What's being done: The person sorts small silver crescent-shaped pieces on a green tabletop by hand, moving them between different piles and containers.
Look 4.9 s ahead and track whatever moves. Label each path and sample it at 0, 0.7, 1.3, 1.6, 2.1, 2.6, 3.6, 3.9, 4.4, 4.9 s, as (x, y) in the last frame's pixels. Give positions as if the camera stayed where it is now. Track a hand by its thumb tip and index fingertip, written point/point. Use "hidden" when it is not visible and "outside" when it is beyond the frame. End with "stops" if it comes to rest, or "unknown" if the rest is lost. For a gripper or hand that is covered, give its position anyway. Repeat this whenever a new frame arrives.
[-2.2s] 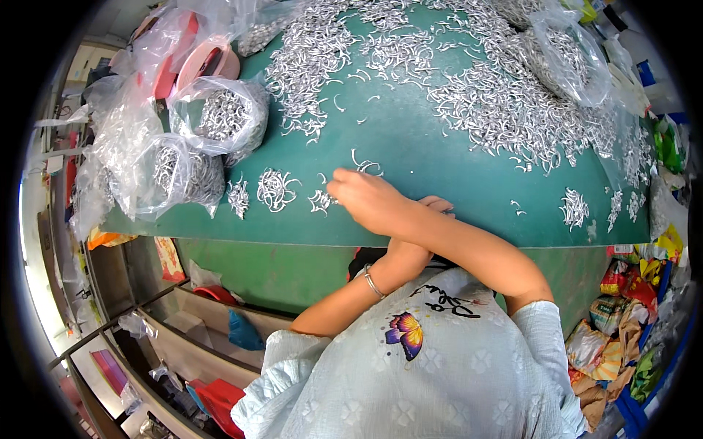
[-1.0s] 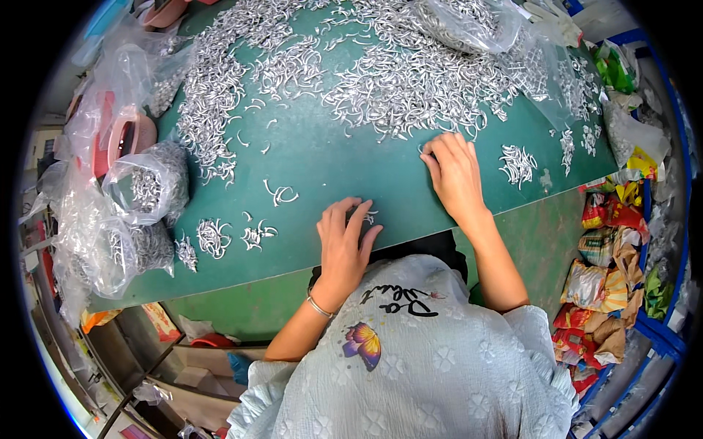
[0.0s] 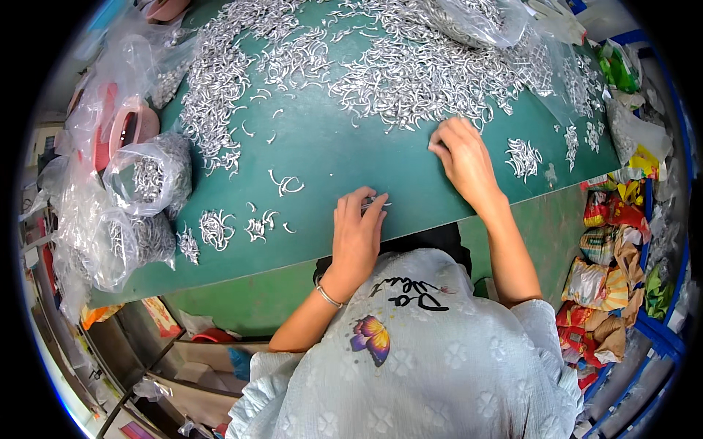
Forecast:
small silver crescent piece: (450, 172) (450, 172) (450, 172) (448, 173) (295, 208) (286, 217) stops
small bunch of silver crescents: (373, 203) (373, 203) (373, 203) (373, 203) (373, 203) (373, 203) (373, 203) (373, 203) (452, 191) (515, 168)
left hand: (381, 216)/(383, 195) (377, 216)/(378, 198) (374, 216)/(376, 199) (375, 215)/(378, 198) (389, 222)/(390, 198) (391, 220)/(400, 199) (372, 224)/(361, 196) (366, 229)/(356, 199) (357, 237)/(352, 217) (372, 216)/(375, 194)
right hand: (436, 151)/(440, 141) (459, 183)/(464, 170) (477, 177)/(481, 167) (453, 175)/(458, 164) (301, 207)/(299, 199) (389, 136)/(382, 115) (426, 150)/(426, 147) (392, 204)/(392, 184) (448, 197)/(454, 188) (498, 167)/(510, 160)

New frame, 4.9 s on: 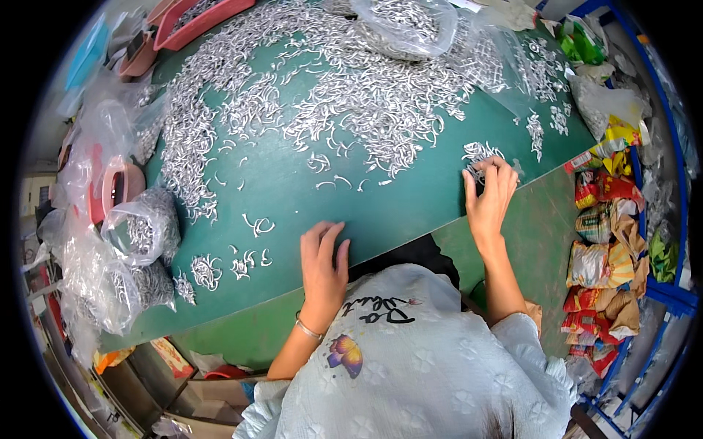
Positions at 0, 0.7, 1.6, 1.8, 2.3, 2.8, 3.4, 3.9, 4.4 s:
handful of silver crescents: hidden (359, 180) (367, 183) (367, 183) (367, 183) (367, 183) (361, 182) (386, 197) (386, 197)
left hand: (344, 243)/(342, 223) (338, 199)/(340, 187) (329, 198)/(331, 184) (328, 197)/(330, 184) (328, 198)/(330, 185) (362, 210)/(365, 191) (324, 232)/(331, 220) (328, 235)/(328, 219) (310, 240)/(321, 214)
right hand: (461, 174)/(471, 165) (372, 202)/(370, 192) (480, 178)/(476, 166) (478, 177)/(473, 168) (520, 141)/(521, 136) (469, 146)/(472, 146) (359, 207)/(355, 181) (403, 139)/(393, 130) (414, 201)/(413, 184)

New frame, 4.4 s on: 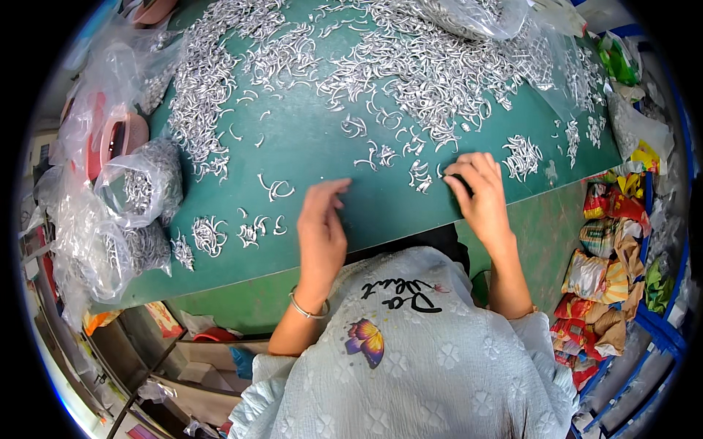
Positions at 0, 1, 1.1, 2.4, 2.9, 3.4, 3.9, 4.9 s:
few silver crescent pieces: hidden hidden hidden (328, 230) (332, 230) (332, 228) (337, 224) (245, 227)
left hand: (330, 210)/(348, 184) (332, 205)/(340, 197) (331, 206)/(338, 198) (339, 228)/(337, 219) (343, 229)/(336, 217) (342, 229)/(342, 212) (341, 227)/(348, 205) (280, 221)/(273, 211)
right hand: (446, 184)/(449, 166) (383, 172)/(386, 164) (384, 172)/(387, 166) (393, 148)/(395, 141) (375, 185)/(369, 173) (367, 201)/(365, 191) (365, 207)/(364, 200) (427, 188)/(434, 167)

